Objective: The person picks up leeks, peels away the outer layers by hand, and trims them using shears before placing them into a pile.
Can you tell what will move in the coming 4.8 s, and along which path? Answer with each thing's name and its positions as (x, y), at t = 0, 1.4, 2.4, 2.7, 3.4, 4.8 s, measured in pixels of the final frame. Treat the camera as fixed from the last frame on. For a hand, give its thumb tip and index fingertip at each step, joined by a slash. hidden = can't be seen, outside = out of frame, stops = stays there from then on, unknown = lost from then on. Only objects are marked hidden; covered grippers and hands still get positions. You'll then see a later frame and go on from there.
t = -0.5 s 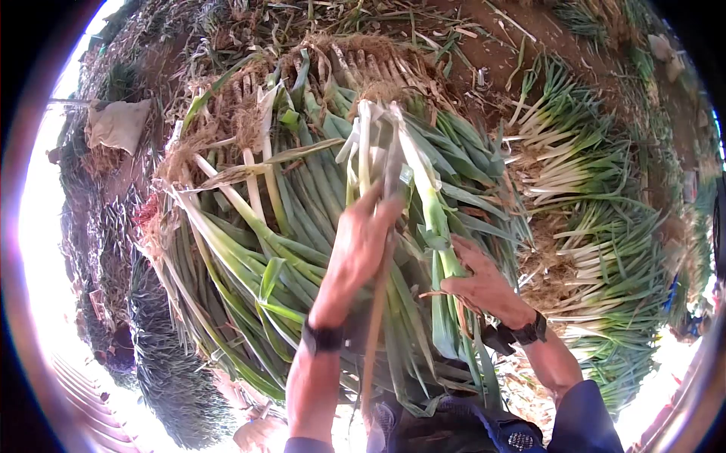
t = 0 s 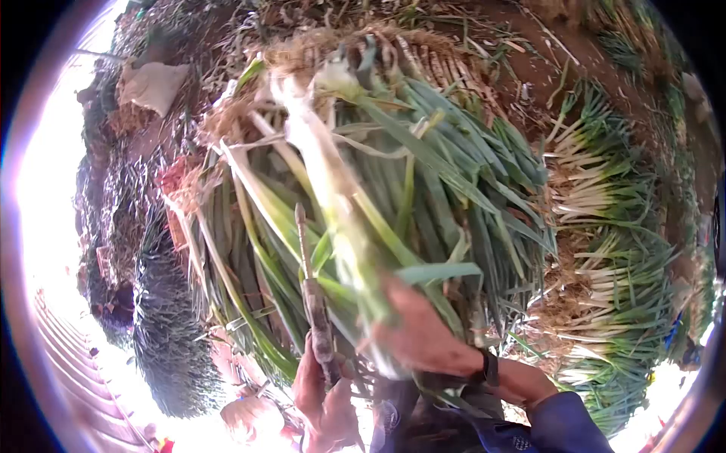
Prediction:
metal shears: (315, 300) (329, 228) (198, 269) (201, 255) (216, 243) (216, 243)
long leek with white stem: (349, 232) (403, 203) (263, 243) (263, 243) (292, 228) hidden
bunch of peeled leeks: (306, 243) (306, 243) (306, 243) (306, 243) (304, 228) (364, 206)
left hand: (345, 377)/(321, 333) (354, 272)/(338, 235) (234, 299)/(206, 278) (239, 267)/(209, 253) (287, 214)/(273, 212) (376, 195)/(346, 197)
right hand: (374, 325)/(369, 265) (402, 241)/(414, 196) (368, 220)/(365, 199) (322, 205)/(342, 182) (321, 200)/(331, 203) (384, 187)/(366, 190)

